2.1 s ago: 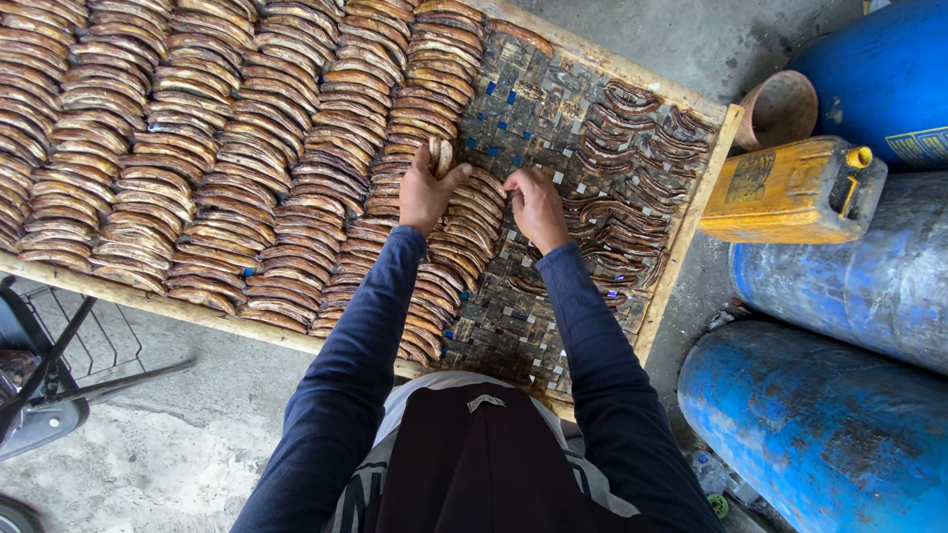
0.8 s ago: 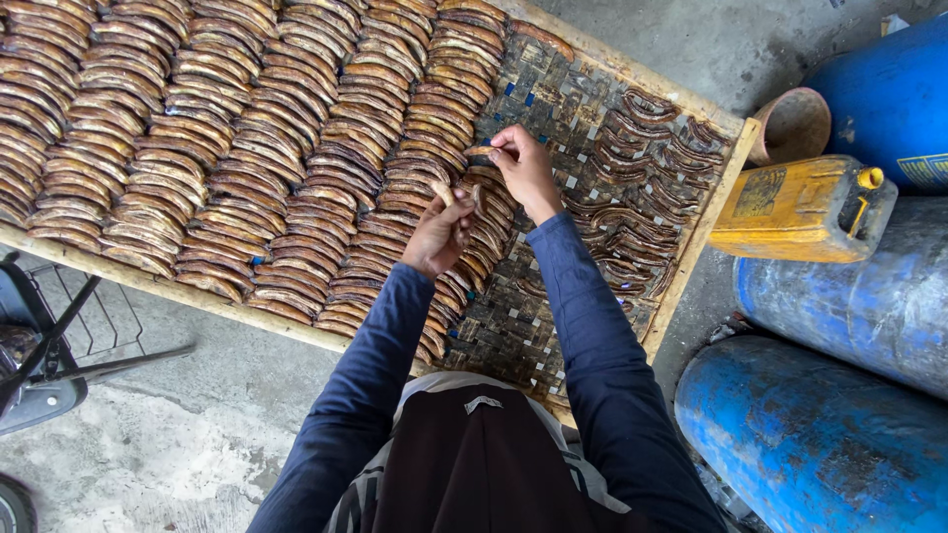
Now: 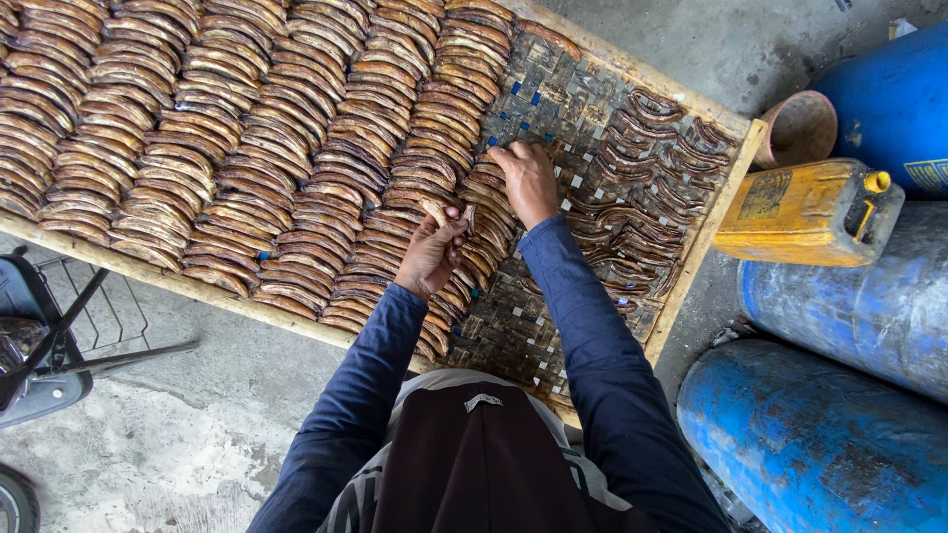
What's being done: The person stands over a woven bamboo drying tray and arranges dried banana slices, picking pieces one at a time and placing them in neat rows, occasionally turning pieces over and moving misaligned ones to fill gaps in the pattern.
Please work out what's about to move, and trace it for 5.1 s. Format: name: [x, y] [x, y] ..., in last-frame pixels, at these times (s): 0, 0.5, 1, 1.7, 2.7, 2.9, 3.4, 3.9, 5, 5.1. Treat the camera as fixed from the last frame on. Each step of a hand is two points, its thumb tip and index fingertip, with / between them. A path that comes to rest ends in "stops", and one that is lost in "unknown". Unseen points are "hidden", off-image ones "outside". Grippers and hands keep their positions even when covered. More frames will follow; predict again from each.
small bunch of pale banana slices: [443, 215] [443, 197] [457, 136] [482, 139] [469, 138] [466, 138] [461, 140] hidden [504, 134] [504, 136]
left hand: [461, 221]/[454, 215] [460, 200]/[456, 194] [487, 150]/[476, 136] [475, 154]/[468, 139] [473, 158]/[460, 143] [467, 132]/[476, 132] [479, 139]/[475, 127] [491, 147]/[485, 137] [480, 130]/[482, 119] [475, 134]/[482, 121]
right hand: [518, 162]/[492, 144] [507, 159]/[504, 144] [527, 157]/[520, 146] [520, 162]/[526, 157] [546, 166]/[544, 162] [506, 170]/[511, 160] [508, 163]/[515, 150] [519, 160]/[527, 150] [524, 136]/[524, 132] [525, 137]/[523, 132]

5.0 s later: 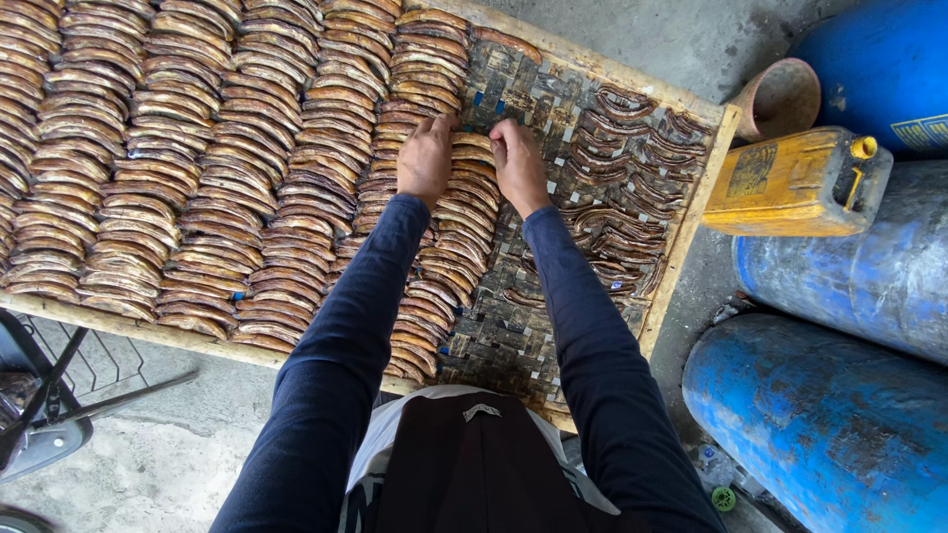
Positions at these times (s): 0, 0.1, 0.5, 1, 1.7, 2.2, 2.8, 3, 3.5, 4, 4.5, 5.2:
bunch of dark banana slices: [622, 252] [622, 252] [622, 252] [622, 252] [618, 323] [638, 316] [646, 290] [642, 282] [647, 265] [649, 279] [632, 282] [591, 326]
left hand: [449, 134]/[451, 122] [446, 138]/[451, 125] [447, 151]/[441, 140] [437, 180]/[436, 173] [527, 308]/[537, 281] [548, 283]/[564, 268] [560, 257]/[577, 230] [558, 253]/[580, 231] [571, 244]/[583, 191] [565, 281]/[575, 223] [557, 294]/[556, 282] [548, 273]/[553, 274]
right hand: [494, 136]/[494, 132] [496, 137]/[494, 132] [505, 144]/[497, 131] [610, 188]/[612, 174] [571, 324]/[589, 284] [568, 310]/[586, 276] [570, 286]/[599, 246] [580, 269]/[596, 240] [583, 254]/[610, 212] [580, 255]/[597, 231] [580, 248]/[601, 228] [556, 291]/[561, 280]

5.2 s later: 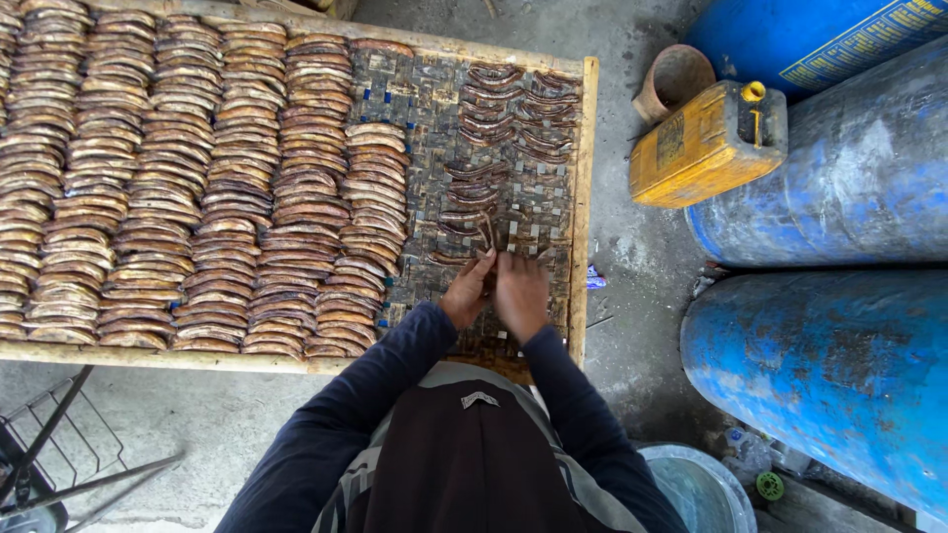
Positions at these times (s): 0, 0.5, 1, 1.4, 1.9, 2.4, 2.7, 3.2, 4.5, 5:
bunch of dark banana slices: [490, 244] [459, 279] [402, 264] [354, 270] [303, 316] [298, 341] [322, 330] [356, 318] [380, 217] [348, 217]
dried banana slice: hidden hidden [458, 293] [452, 275] [448, 296] [395, 350] [401, 344] hidden hidden hidden
left hand: [489, 254]/[498, 258] [445, 249]/[470, 249] [407, 255]/[401, 240] [347, 249]/[344, 241] [292, 306]/[286, 293] [292, 333]/[287, 322] [306, 325]/[307, 311] [328, 303]/[349, 294] [402, 237]/[386, 211] [355, 208]/[349, 198]
right hand: [503, 273]/[505, 260] [505, 280]/[500, 260] [467, 291]/[466, 285] [465, 274]/[462, 264] [451, 296]/[443, 289] [399, 343]/[386, 338] [412, 337]/[404, 333] [380, 312]/[381, 290] [416, 233]/[409, 220] [381, 237]/[366, 195]

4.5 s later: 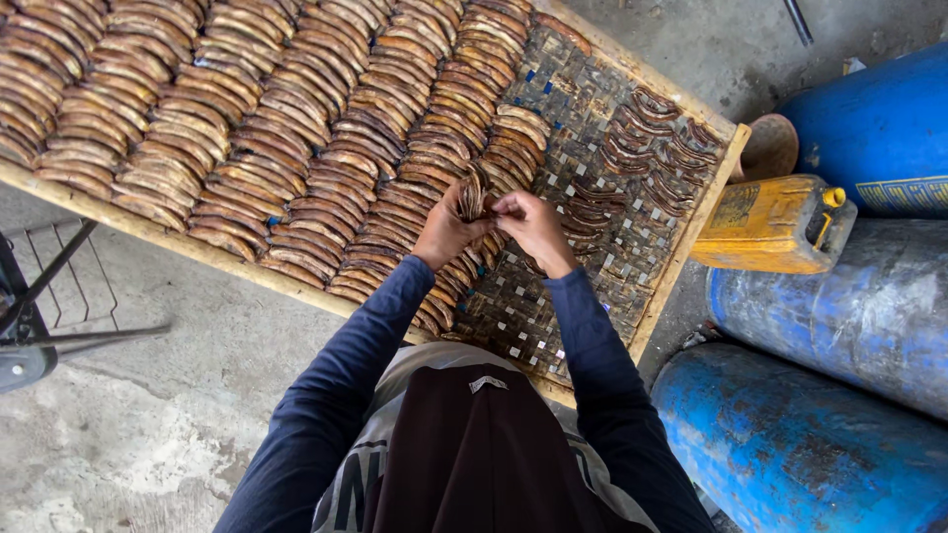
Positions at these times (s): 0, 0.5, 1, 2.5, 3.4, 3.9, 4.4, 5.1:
bunch of dark banana slices: [472, 197] [447, 188] [422, 178] [418, 213] [397, 250] [397, 249] [394, 252] [429, 223]
dried banana slice: hidden hidden [516, 132] [537, 90] stops
dried banana slice: hidden hidden hidden [447, 175] [522, 95] [525, 103] [509, 107] [537, 96]
left hand: [489, 226]/[479, 191] [460, 185]/[451, 168] [437, 176]/[419, 154] [399, 201]/[424, 194] [384, 231]/[398, 224] [385, 235]/[400, 229] [384, 239]/[397, 232] [396, 205]/[431, 201]
right hand: [498, 223]/[497, 209] [469, 218]/[471, 173] [502, 144]/[497, 129] [434, 245]/[436, 221] [527, 96]/[531, 90] [535, 115]/[537, 99] [517, 105]/[515, 84] [462, 204]/[468, 192]

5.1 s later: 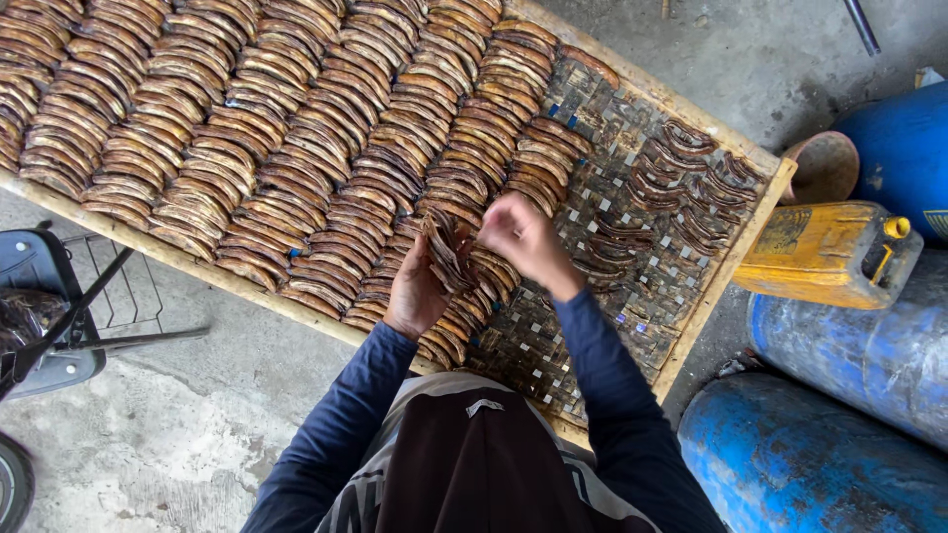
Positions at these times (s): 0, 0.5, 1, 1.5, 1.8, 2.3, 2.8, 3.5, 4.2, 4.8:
bunch of dark banana slices: [449, 252] [458, 268] [445, 265] [427, 276] [428, 277] [471, 233] [500, 191] [522, 121] [522, 117] [509, 68]
dried banana slice: hidden hidden [512, 183] [568, 105] [570, 125] [554, 122] [578, 139] stops
dried banana slice: hidden hidden hidden hidden hidden hidden [524, 170] [549, 129] [545, 135] [543, 140]
left hand: [416, 234]/[453, 228] [475, 275]/[473, 260] [452, 261]/[454, 246] [431, 269]/[432, 258] [433, 271]/[437, 259] [445, 198]/[484, 198] [518, 202]/[520, 189] [545, 148]/[540, 116] [542, 96]/[532, 89] [523, 82]/[510, 64]
right hand: [483, 233]/[491, 221] [490, 240]/[495, 223] [531, 194]/[532, 191] [577, 117]/[582, 103] [587, 126]/[580, 119] [568, 127]/[567, 119] [538, 186]/[535, 171] [551, 146]/[569, 125] [537, 152]/[545, 136] [570, 113]/[576, 105]

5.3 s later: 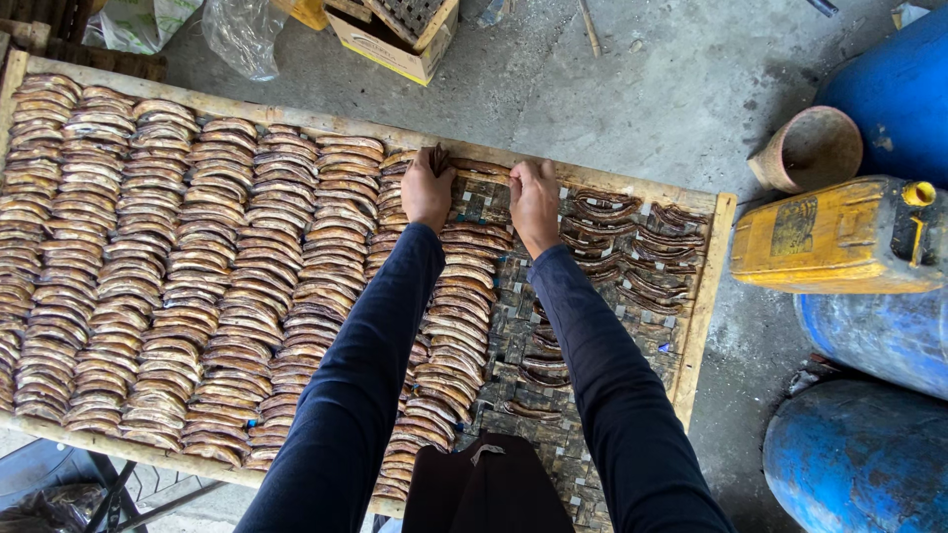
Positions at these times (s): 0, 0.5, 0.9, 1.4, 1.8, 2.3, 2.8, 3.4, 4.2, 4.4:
bunch of dark banana slices: [438, 160] [433, 176] [440, 177] [437, 183] [420, 186] [445, 193] [421, 202] [429, 192] [447, 207] [433, 180]
dried banana slice: hidden hidden hidden hidden [460, 188] [477, 212] [469, 220] stops
dried banana slice: hidden hidden hidden hidden hidden hidden hidden [458, 195] [468, 210] [471, 213]
left hand: [452, 170]/[430, 153] [423, 151]/[428, 148] [436, 167]/[442, 148] [430, 173]/[433, 152] [433, 179]/[418, 165] [455, 206]/[442, 188] [419, 183]/[426, 175] [432, 180]/[429, 167] [466, 177]/[461, 161] [455, 177]/[444, 161]
right hand: [514, 179]/[516, 175] [458, 198]/[466, 181] [450, 216]/[463, 180] [456, 220]/[454, 196] [487, 193]/[487, 184] [506, 213]/[507, 207] [493, 199]/[496, 190] [472, 185]/[475, 175] [472, 205]/[480, 174] [489, 203]/[489, 185]

